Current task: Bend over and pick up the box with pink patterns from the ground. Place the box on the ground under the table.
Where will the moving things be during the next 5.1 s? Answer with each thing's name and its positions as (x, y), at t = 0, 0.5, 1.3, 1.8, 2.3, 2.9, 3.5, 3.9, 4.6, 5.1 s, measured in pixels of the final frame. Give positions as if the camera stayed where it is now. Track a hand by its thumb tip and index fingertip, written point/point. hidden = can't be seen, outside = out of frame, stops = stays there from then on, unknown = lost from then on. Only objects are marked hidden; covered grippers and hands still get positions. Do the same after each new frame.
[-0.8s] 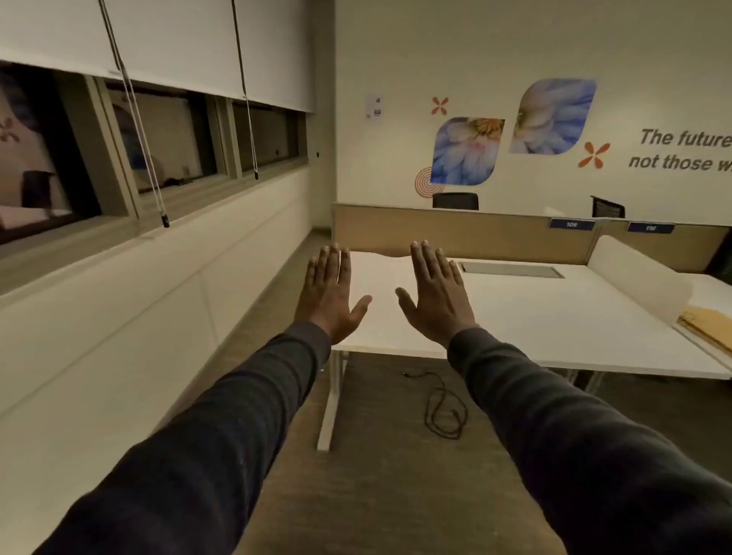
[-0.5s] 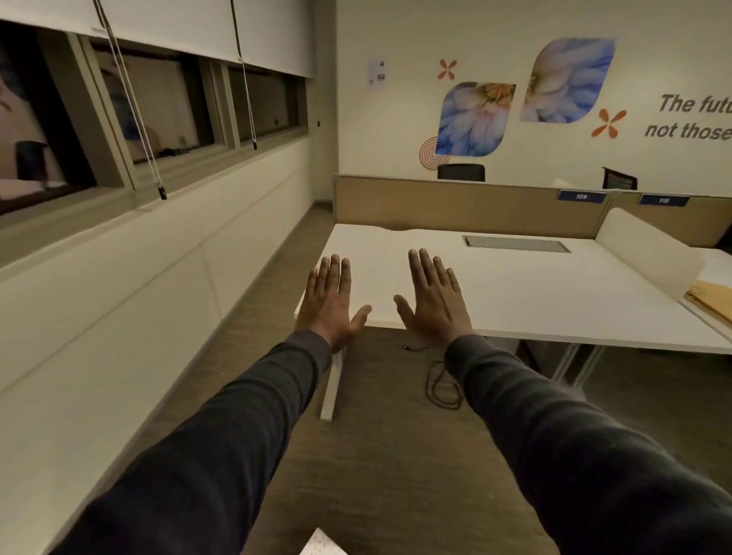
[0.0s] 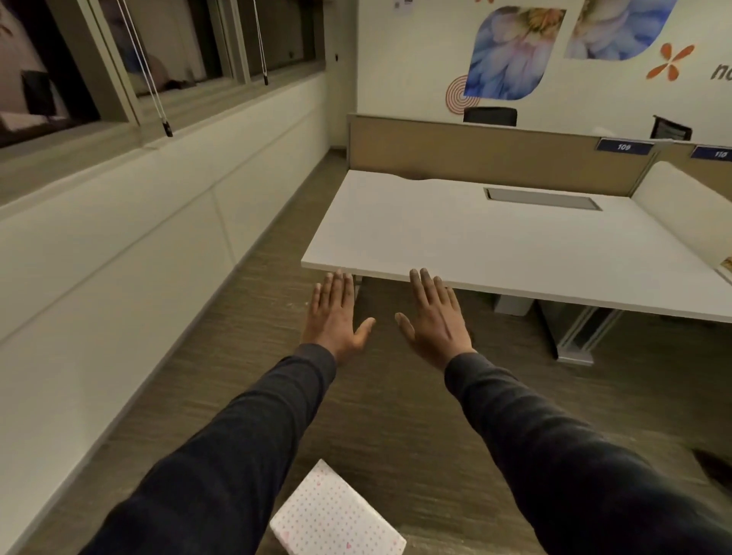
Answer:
white box with pink heart pattern: (336, 524) (336, 524) (336, 524) (336, 524) (333, 532) (334, 520) (342, 399) (346, 361) (336, 363) (372, 366)
left hand: (372, 316)/(344, 273) (362, 374)/(331, 339) (309, 457)/(283, 432) (317, 509)/(293, 507) (308, 548)/outside (308, 530)/(315, 541) (299, 412)/(321, 420) (306, 367)/(328, 373) (315, 370)/(320, 380) (358, 373)/(357, 375)
right hand: (398, 313)/(417, 271) (387, 367)/(399, 325) (322, 426)/(339, 392) (332, 470)/(342, 444) (343, 502)/(355, 485) (342, 479)/(353, 491) (367, 367)/(371, 378) (365, 332)/(367, 343) (345, 348)/(356, 353) (383, 358)/(391, 359)

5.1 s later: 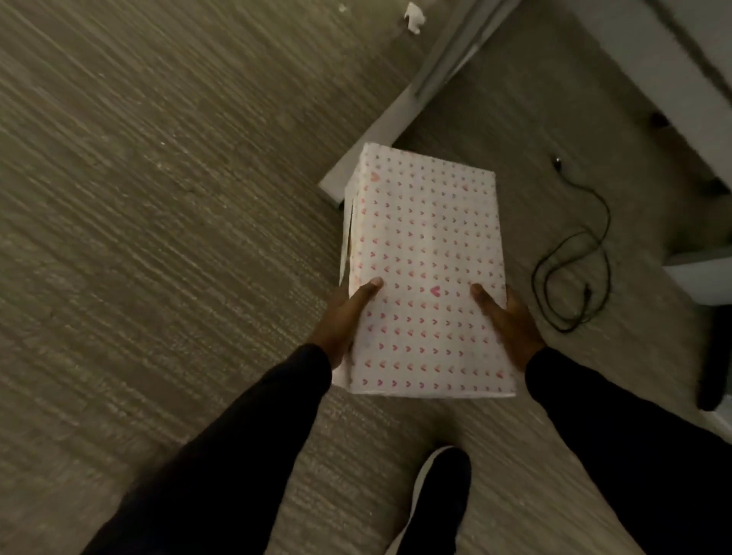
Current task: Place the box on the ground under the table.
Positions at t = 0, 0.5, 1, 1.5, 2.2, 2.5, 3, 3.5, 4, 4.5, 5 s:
white box with pink heart pattern: (429, 277) (469, 249) (478, 226) (478, 220) (476, 200) (474, 197) (468, 179) (462, 161) (462, 163) (459, 168) (477, 154)
left hand: (385, 282)/(376, 273) (445, 265)/(426, 244) (470, 258)/(444, 201) (441, 301)/(471, 239) (432, 256)/(466, 222) (428, 264)/(468, 239) (423, 245)/(460, 210) (420, 244)/(449, 204) (415, 244)/(433, 200) (367, 253)/(376, 207) (367, 257)/(376, 211)
right hand: (476, 281)/(481, 282) (503, 247)/(505, 249) (507, 219)/(538, 200) (506, 213)/(517, 189) (500, 199)/(523, 182) (506, 200)/(534, 192) (490, 191)/(524, 182) (475, 174)/(510, 169) (462, 183)/(498, 173) (386, 223)/(408, 182) (403, 211)/(429, 168)

